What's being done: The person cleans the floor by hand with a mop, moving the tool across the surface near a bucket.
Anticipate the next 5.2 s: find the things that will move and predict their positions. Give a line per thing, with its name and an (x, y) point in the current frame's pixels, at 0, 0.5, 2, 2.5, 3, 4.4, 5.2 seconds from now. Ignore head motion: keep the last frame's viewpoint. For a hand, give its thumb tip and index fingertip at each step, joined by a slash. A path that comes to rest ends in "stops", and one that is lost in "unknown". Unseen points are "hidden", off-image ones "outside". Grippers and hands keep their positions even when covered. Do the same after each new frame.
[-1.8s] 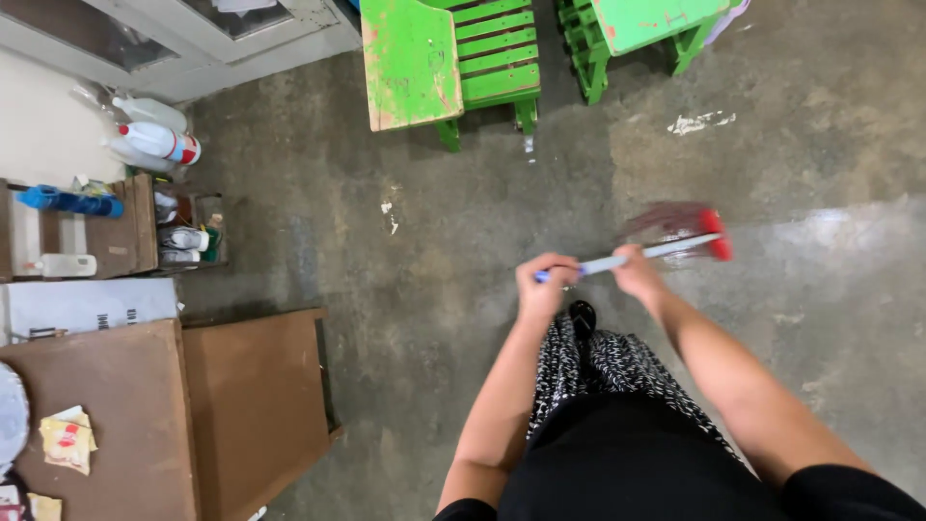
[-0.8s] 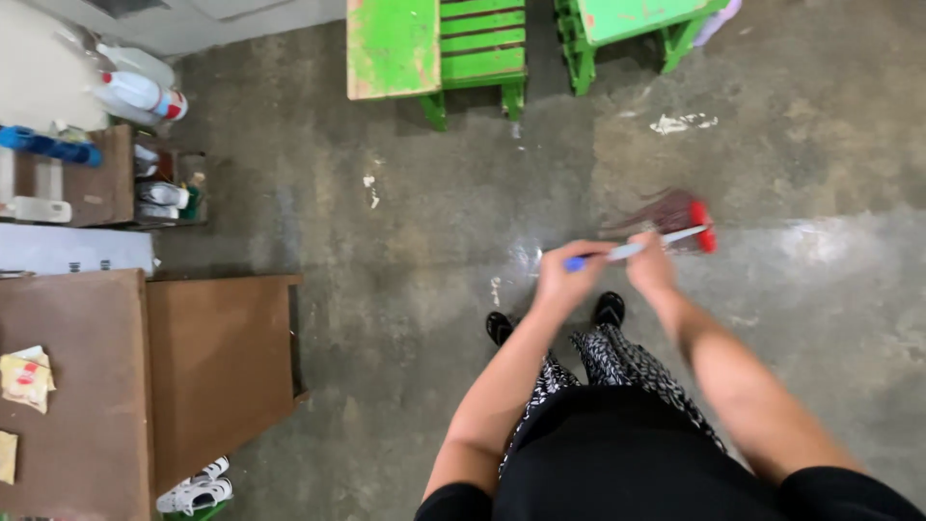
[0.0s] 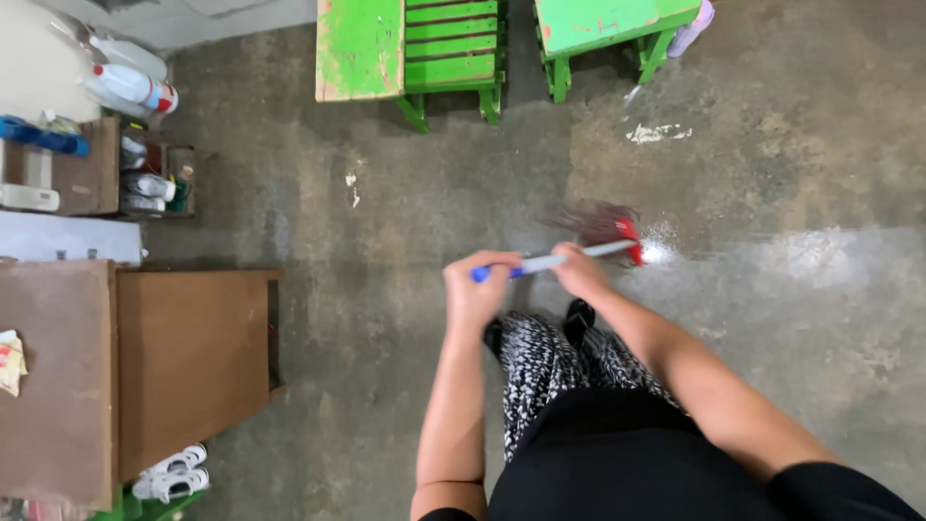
mop with red head and gray handle: (587, 253) (673, 265) (681, 254) (836, 247) (697, 263) outside outside
left hand: (501, 265)/(514, 260) (589, 288)/(600, 285) (628, 273)/(642, 265) (758, 264)/(770, 262) (640, 275)/(653, 268) (917, 261)/outside (919, 233)/outside
right hand: (554, 266)/(557, 264) (619, 273)/(637, 257) (616, 271)/(622, 266) (760, 247)/(760, 248) (628, 272)/(635, 270) (872, 253)/(896, 231) (882, 236)/(876, 232)

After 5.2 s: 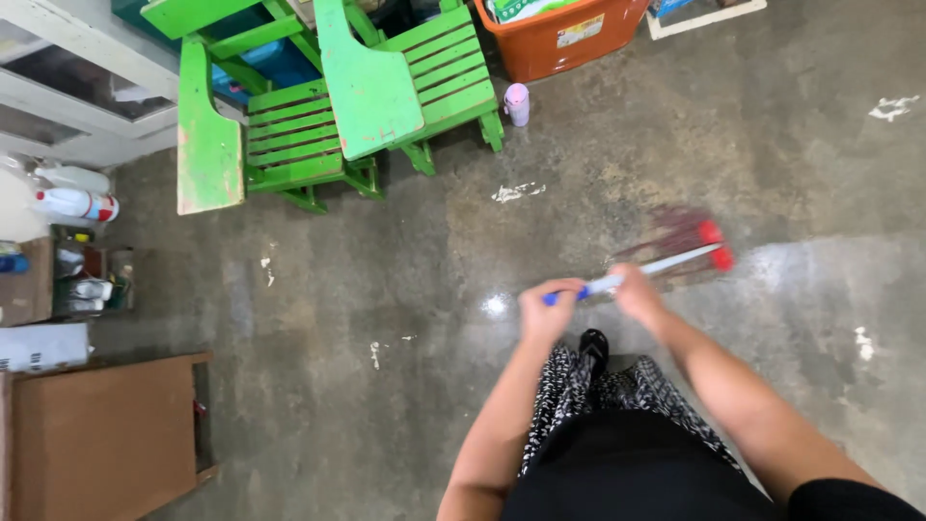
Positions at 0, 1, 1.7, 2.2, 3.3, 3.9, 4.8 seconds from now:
mop with red head and gray handle: (654, 266) (678, 249) (678, 250) (841, 226) outside outside (903, 239)
left hand: (570, 290)/(577, 288) (601, 262)/(607, 258) (632, 270)/(639, 261) (768, 249)/(777, 243) (879, 240)/(885, 235) (881, 229)/(889, 221) (839, 271)/(834, 272)
right hand: (608, 282)/(607, 278) (626, 265)/(629, 258) (624, 276)/(627, 272) (754, 241)/(765, 247) (852, 245)/(863, 221) (849, 247)/(843, 245) (812, 262)/(804, 258)

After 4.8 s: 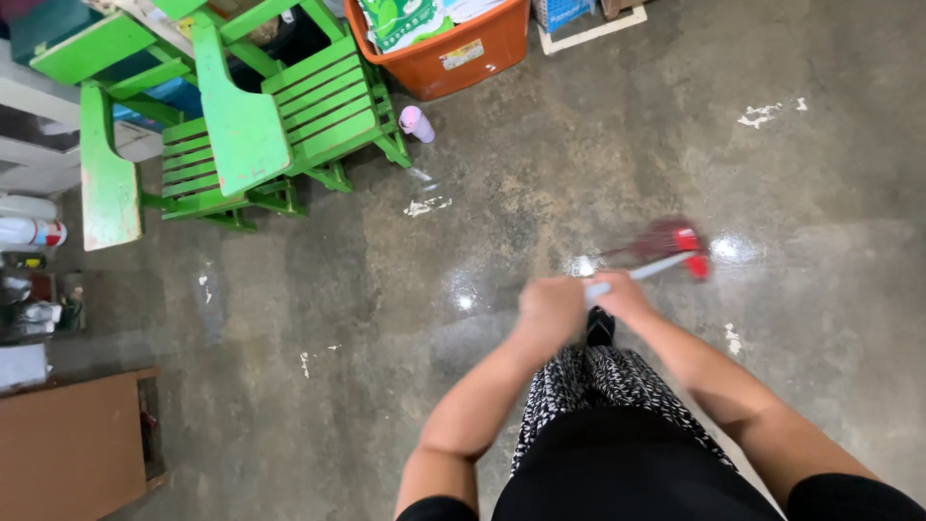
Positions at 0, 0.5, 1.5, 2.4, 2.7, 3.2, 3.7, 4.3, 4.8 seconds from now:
mop with red head and gray handle: (638, 274) (600, 269) (701, 238) (758, 240) (737, 233) outside (902, 213) outside outside
left hand: (569, 306)/(570, 306) (527, 296)/(528, 295) (648, 267)/(641, 273) (690, 285)/(678, 284) (699, 271)/(688, 274) (911, 252)/(893, 248) (882, 241)/(861, 237) (874, 254)/(857, 255) (907, 232)/(886, 230)
right hand: (589, 289)/(588, 285) (546, 282)/(556, 288) (625, 267)/(638, 273) (672, 268)/(670, 267) (677, 266)/(667, 257) (877, 239)/(907, 199) (803, 247)/(804, 242) (855, 252)/(862, 224) (817, 234)/(823, 238)

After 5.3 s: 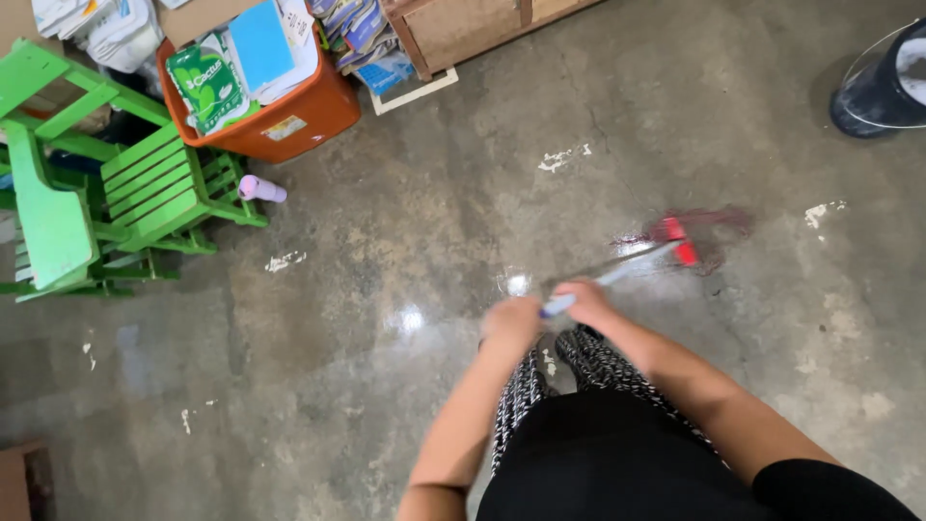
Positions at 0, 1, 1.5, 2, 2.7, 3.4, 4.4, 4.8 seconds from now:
mop with red head and gray handle: (616, 274) (642, 274) (607, 271) (770, 244) (787, 236) (705, 239) (892, 188) (915, 201)
left hand: (540, 323)/(531, 316) (569, 317)/(556, 312) (547, 313)/(537, 307) (695, 291)/(681, 284) (712, 274)/(700, 264) (635, 278)/(632, 268) (846, 226)/(828, 220) (858, 234)/(837, 234)
right hand: (554, 299)/(552, 295) (577, 296)/(572, 291) (556, 293)/(548, 283) (700, 270)/(698, 249) (718, 259)/(722, 242) (634, 269)/(633, 257) (804, 224)/(798, 218) (818, 234)/(810, 224)

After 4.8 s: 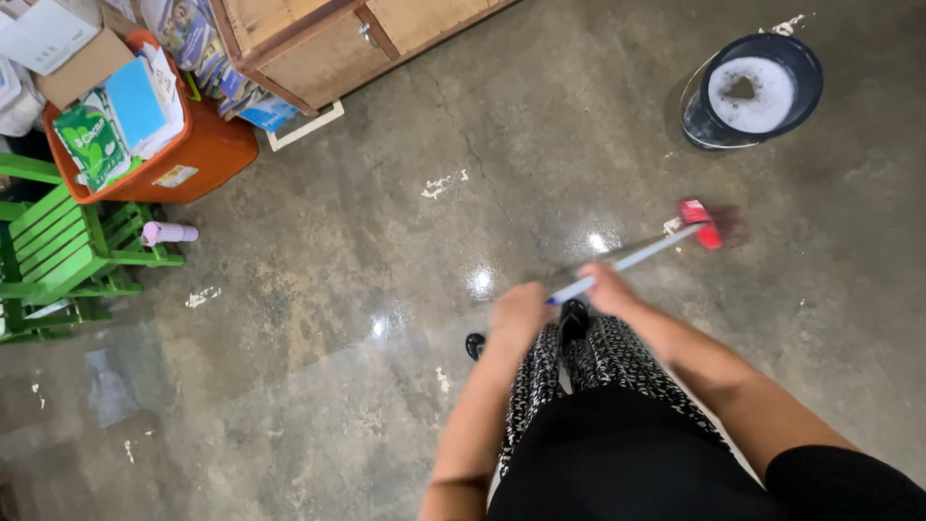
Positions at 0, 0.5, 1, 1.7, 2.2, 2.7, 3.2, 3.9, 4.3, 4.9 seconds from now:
mop with red head and gray handle: (629, 260) (596, 257) (554, 274) (755, 240) (680, 253) (771, 242) (677, 257) (847, 211) (827, 206) (884, 209)
left hand: (553, 304)/(544, 301) (528, 297)/(522, 293) (467, 331)/(464, 321) (688, 289)/(670, 284) (645, 307)/(633, 299) (700, 293)/(685, 286) (633, 316)/(622, 304) (798, 271)/(781, 271) (805, 252)/(787, 245) (820, 275)/(813, 268)
right hand: (583, 282)/(579, 272) (559, 281)/(554, 275) (511, 298)/(505, 294) (684, 261)/(677, 257) (614, 284)/(611, 284) (701, 264)/(693, 257) (611, 290)/(605, 283) (764, 255)/(762, 232) (745, 244)/(741, 237) (791, 246)/(786, 233)

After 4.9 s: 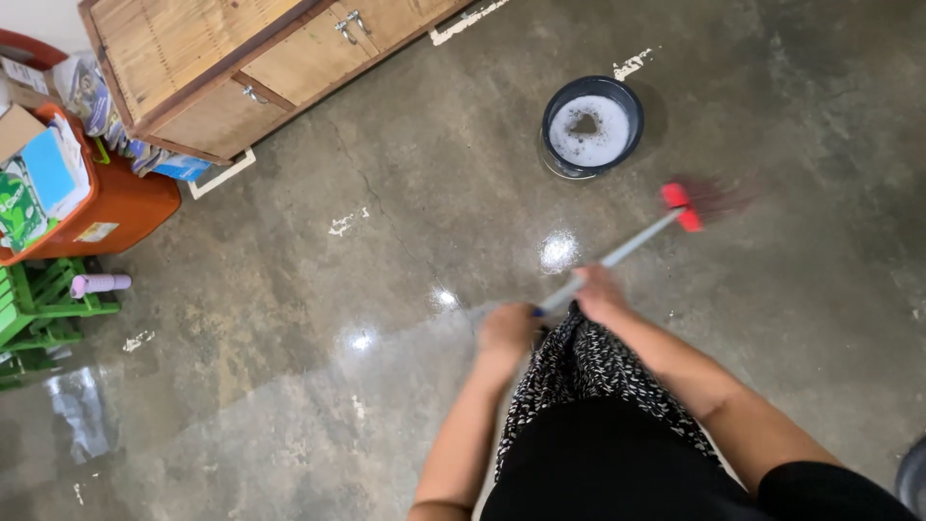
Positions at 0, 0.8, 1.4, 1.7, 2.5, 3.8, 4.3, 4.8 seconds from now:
mop with red head and gray handle: (616, 256) (727, 205) (677, 229) (760, 196) (759, 181) outside (909, 138) outside
left hand: (537, 322)/(538, 315) (655, 259)/(646, 265) (637, 291)/(623, 289) (697, 256)/(682, 258) (728, 227)/(714, 225) (897, 211)/(870, 209) (919, 180)/(895, 173) outside
right hand: (571, 284)/(573, 272) (674, 239)/(678, 232) (626, 266)/(630, 264) (704, 226)/(711, 229) (688, 226)/(690, 212) (848, 202)/(839, 179) (797, 197)/(796, 184) outside

